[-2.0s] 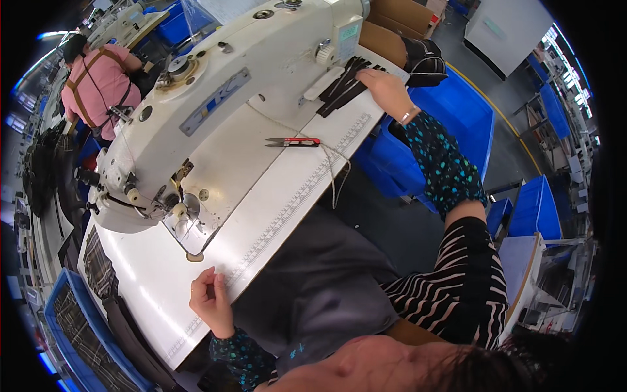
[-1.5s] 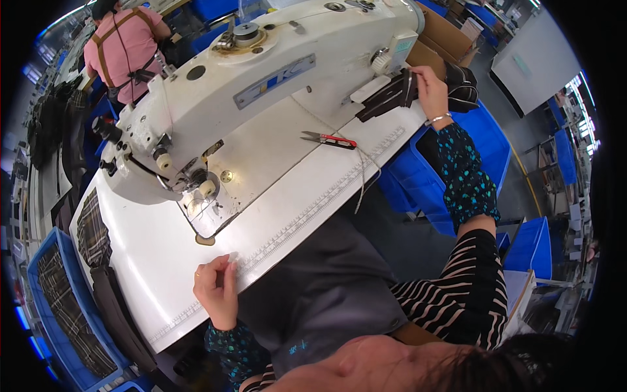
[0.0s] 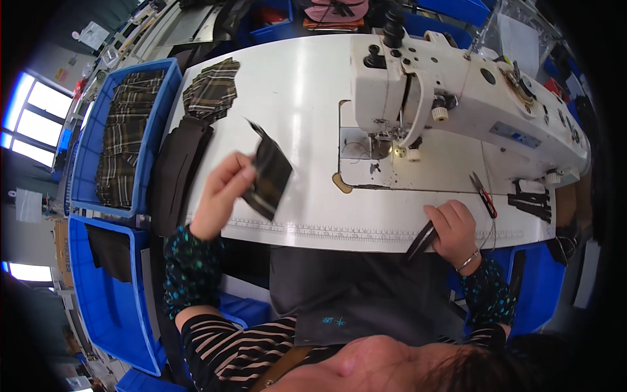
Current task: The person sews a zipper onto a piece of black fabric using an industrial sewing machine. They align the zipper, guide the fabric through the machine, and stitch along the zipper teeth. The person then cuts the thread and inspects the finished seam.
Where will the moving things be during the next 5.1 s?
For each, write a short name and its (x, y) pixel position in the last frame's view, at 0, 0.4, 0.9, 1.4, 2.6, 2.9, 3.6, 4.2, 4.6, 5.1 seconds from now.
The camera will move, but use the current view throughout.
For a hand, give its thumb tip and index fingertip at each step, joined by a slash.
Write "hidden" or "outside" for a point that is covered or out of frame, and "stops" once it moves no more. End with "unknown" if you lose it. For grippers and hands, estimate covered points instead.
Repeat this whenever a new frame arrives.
dark zipper with metal teeth: (423, 238) hidden hidden hidden hidden hidden hidden (400, 239) (371, 187) (375, 197)
plaid fabric piece: (267, 174) (375, 223) (375, 207) (377, 203) (384, 205) (382, 198) (381, 188) (381, 194) (386, 174) (392, 173)
left hand: (251, 171)/(250, 180) (347, 232)/(338, 236) (353, 161)/(350, 137) (352, 189)/(362, 173) (361, 194)/(372, 162) (361, 182)/(370, 154) (346, 253)/(361, 243) (367, 200)/(366, 161) (359, 198)/(365, 164) (360, 203)/(369, 161)
right hand: (436, 228)/(428, 209) (393, 232)/(382, 212) (397, 199)/(381, 193) (390, 194)/(375, 178) (390, 180)/(387, 174) (388, 172)/(378, 160) (386, 242)/(381, 235) (393, 215)/(403, 205) (383, 200)/(376, 184) (380, 202)/(372, 185)

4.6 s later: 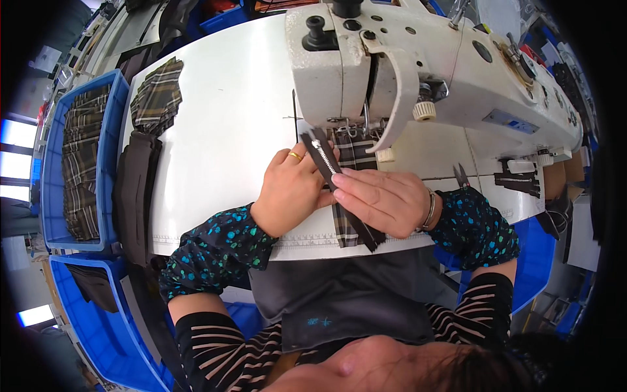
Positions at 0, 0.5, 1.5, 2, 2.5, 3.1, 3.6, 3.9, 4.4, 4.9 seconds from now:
dark zipper with metal teeth: (340, 186) (347, 193) (348, 195) (347, 195) (350, 195) (354, 191) (349, 184) stops
plaid fabric piece: (357, 165) (364, 164) (368, 211) (368, 212) (371, 215) (374, 209) (371, 179) (371, 182) (373, 184) (371, 194)
left hand: (330, 194)/(332, 156) (331, 199)/(335, 153) (337, 211)/(334, 157) (337, 209)/(333, 155) (336, 211)/(337, 157) (344, 198)/(342, 153) (336, 230)/(352, 208) (331, 234)/(348, 211) (338, 237)/(354, 215) (344, 242)/(356, 214)
right hand: (355, 198)/(345, 183) (353, 198)/(342, 181) (361, 200)/(347, 155) (360, 201)/(346, 152) (356, 203)/(348, 151) (361, 195)/(353, 146) (374, 236)/(368, 218) (359, 255)/(357, 240) (354, 258)/(355, 243) (354, 194)/(348, 162)

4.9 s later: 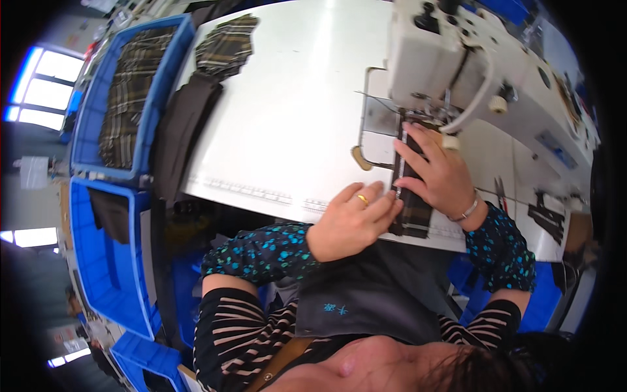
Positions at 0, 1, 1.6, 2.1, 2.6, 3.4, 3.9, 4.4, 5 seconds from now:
dark zipper with metal teeth: (401, 172) (395, 172) (392, 200) (393, 186) (393, 179) stops
plaid fabric piece: (416, 186) (408, 177) (412, 217) (415, 219) (415, 220) (416, 222) (417, 223) (417, 223) (419, 210)
black fabric panel with zipper slot: hidden (180, 127) (370, 193) (364, 198) (364, 190) (364, 174) stops
left hand: (379, 226)/(398, 201) (168, 146)/(166, 142) (394, 204)/(416, 169) (384, 167)/(400, 132) (384, 149)/(392, 121) (386, 169)/(393, 137) (387, 165)/(395, 138) stops
right hand: (400, 182)/(403, 149) (395, 197)/(398, 145) (398, 193)/(406, 154) (395, 194)/(405, 156) (398, 193)/(400, 158) (400, 198)/(400, 155) (400, 197)/(401, 155) (401, 196)/(401, 157) (402, 179)/(405, 138)

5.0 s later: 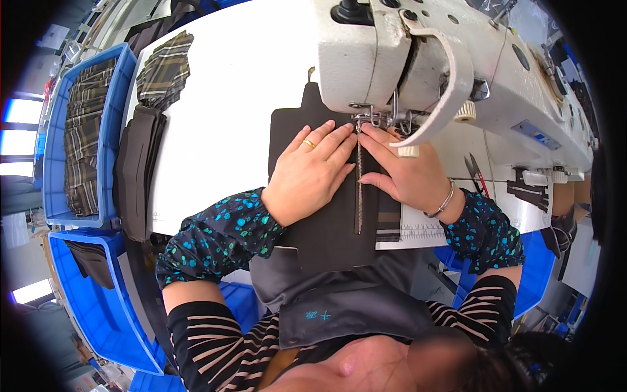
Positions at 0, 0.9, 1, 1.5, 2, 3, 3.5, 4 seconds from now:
plaid fabric piece: (388, 211) (387, 208) (388, 207) (388, 181) (388, 181) (388, 181) (389, 218) (391, 207)
left hand: (347, 166)/(352, 136) (346, 168)/(350, 133) (352, 204)/(351, 157) (326, 225)/(340, 209) (331, 253)/(355, 225) (336, 256)/(357, 234) (356, 269)/(355, 234) (353, 200)/(347, 138)
right hand: (366, 180)/(362, 137) (365, 177)/(369, 147) (374, 181)/(377, 155) (377, 243)/(373, 234) (367, 249)/(371, 245) (363, 254)/(381, 258) (362, 198)/(363, 160) (361, 188)/(361, 130)

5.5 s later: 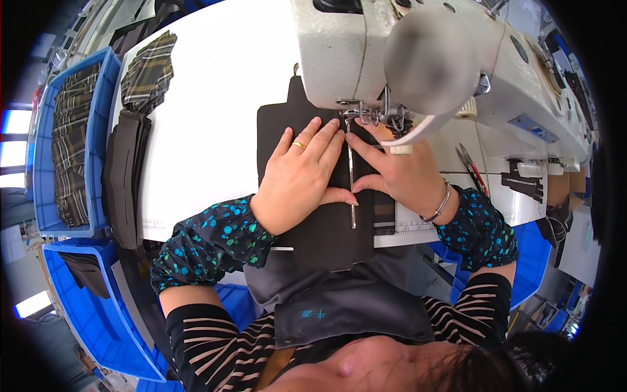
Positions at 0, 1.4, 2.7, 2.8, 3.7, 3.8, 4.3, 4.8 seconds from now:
plaid fabric piece: (384, 209) (384, 213) (380, 169) stops
left hand: (348, 200)/(338, 132) (344, 202)/(335, 133) (346, 184)/(335, 126) (351, 184)/(341, 125) (354, 178)/(343, 123) (355, 177)/(345, 123) unknown
right hand: (357, 190)/(350, 138) (356, 195)/(358, 146) (408, 202)/(410, 156) (557, 141)/(570, 122) unknown

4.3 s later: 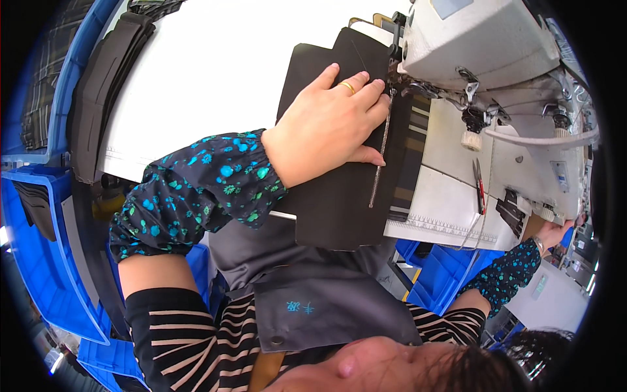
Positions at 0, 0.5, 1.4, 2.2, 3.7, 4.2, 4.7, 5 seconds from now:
dark zipper with metal teeth: (381, 146) (381, 146) (370, 137) (371, 140) (371, 136) (371, 131) (371, 133) (371, 127)
plaid fabric piece: (409, 157) (408, 157) (397, 174) (400, 167) (393, 191) (392, 186) (387, 169) (386, 168)
black fabric panel with zipper slot: (340, 144) (340, 143) (332, 138) (335, 143) (337, 134) (337, 127) (337, 126) (337, 120)
right hand: (571, 222)/(570, 211) (571, 221)/(568, 211) (397, 146)/(409, 122) (426, 115)/(431, 109) (371, 170)/(383, 117) (373, 164)/(385, 113) (368, 188)/(383, 133) (367, 184)/(381, 128)

